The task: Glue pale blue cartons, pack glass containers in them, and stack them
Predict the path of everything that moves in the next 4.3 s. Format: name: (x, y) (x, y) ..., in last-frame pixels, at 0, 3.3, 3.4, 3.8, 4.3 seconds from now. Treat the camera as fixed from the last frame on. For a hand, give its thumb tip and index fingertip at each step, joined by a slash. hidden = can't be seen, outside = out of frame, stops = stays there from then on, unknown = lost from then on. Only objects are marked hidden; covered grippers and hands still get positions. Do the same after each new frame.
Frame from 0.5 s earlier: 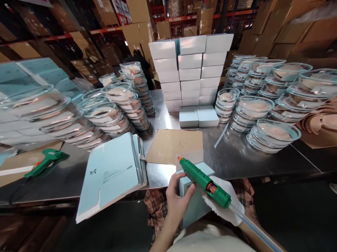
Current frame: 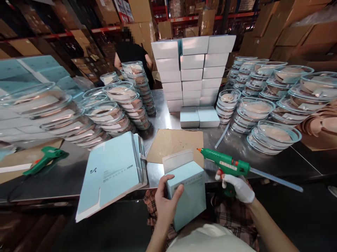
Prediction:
green hot glue gun: (226, 164) (212, 154) stops
pale blue carton: (187, 193) (172, 117) stops
pale blue carton: (109, 173) hidden hidden (186, 193) (190, 209)
right hand: (219, 169)/(214, 169) (195, 168)/(192, 154) (197, 168)/(196, 154) (205, 166)/(201, 160) (203, 196)/(193, 209)

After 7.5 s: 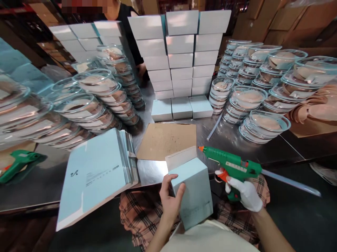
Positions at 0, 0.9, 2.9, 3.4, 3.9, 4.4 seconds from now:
green hot glue gun: (232, 165) (208, 147) stops
pale blue carton: (192, 189) (192, 196) (184, 166) (182, 167) stops
clear round container with blue rim: (267, 124) (267, 124) hidden (185, 149) (181, 168) hidden
left hand: (181, 182)/(176, 177) (172, 178)/(161, 170) (177, 189)/(159, 157) unknown
right hand: (222, 172)/(217, 173) (203, 167)/(193, 162) unknown

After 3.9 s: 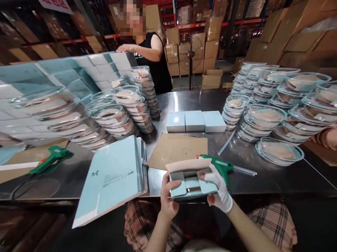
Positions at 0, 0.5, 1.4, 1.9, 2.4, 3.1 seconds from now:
green hot glue gun: (220, 167) (220, 167) (217, 189) (216, 204) (242, 183) (211, 161)
pale blue carton: (192, 183) (197, 183) (197, 194) (201, 199) (195, 198) (202, 200)
left hand: (177, 200)/(177, 184) (187, 211)/(179, 187) (190, 192)/(184, 187) (199, 197)/(193, 190) (189, 194)/(182, 188) (187, 195)/(180, 188)
right hand: (202, 194)/(200, 173) (215, 168)/(211, 160) unknown

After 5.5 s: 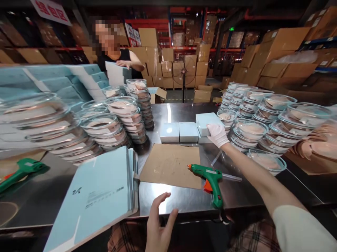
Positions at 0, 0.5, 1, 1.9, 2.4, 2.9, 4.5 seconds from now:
pale blue carton: (94, 196) (94, 196) (103, 189) (188, 233) (193, 208) (197, 215) (199, 224)
left hand: (171, 205)/(165, 194) (90, 198)/(80, 195) (108, 196)/(83, 186) (172, 241)/(176, 223) unknown
right hand: (209, 136)/(207, 127) (207, 134)/(206, 129) (207, 185)/(201, 179) unknown

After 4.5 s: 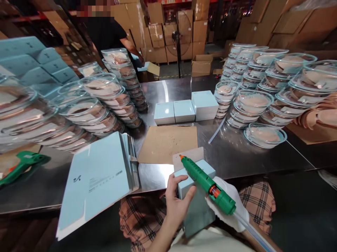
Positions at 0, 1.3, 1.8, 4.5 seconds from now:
pale blue carton: (196, 196) (194, 204) (170, 183) (187, 177)
left hand: (192, 185)/(187, 179) (180, 185)/(165, 173) (146, 182)/(138, 185) (172, 192)/(171, 174)

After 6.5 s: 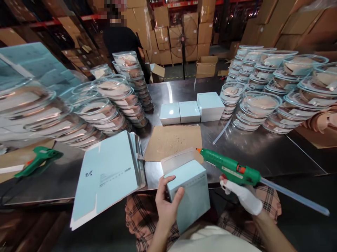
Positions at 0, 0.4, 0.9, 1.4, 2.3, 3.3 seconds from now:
green hot glue gun: (231, 169) (211, 153) (209, 152) (209, 152) (209, 152) hidden
pale blue carton: (187, 193) (189, 199) (204, 202) (186, 189) (188, 102) (192, 103)
pale blue carton: (104, 176) (104, 176) (104, 176) (104, 176) (104, 176) (186, 179)
left hand: (179, 186)/(173, 179) (176, 186)/(171, 179) (182, 181)/(168, 167) (165, 169)/(162, 169) (128, 199)/(121, 189) (178, 182)/(167, 173)
right hand: (220, 176)/(219, 176) (212, 156)/(215, 159) (216, 189)/(198, 172) unknown

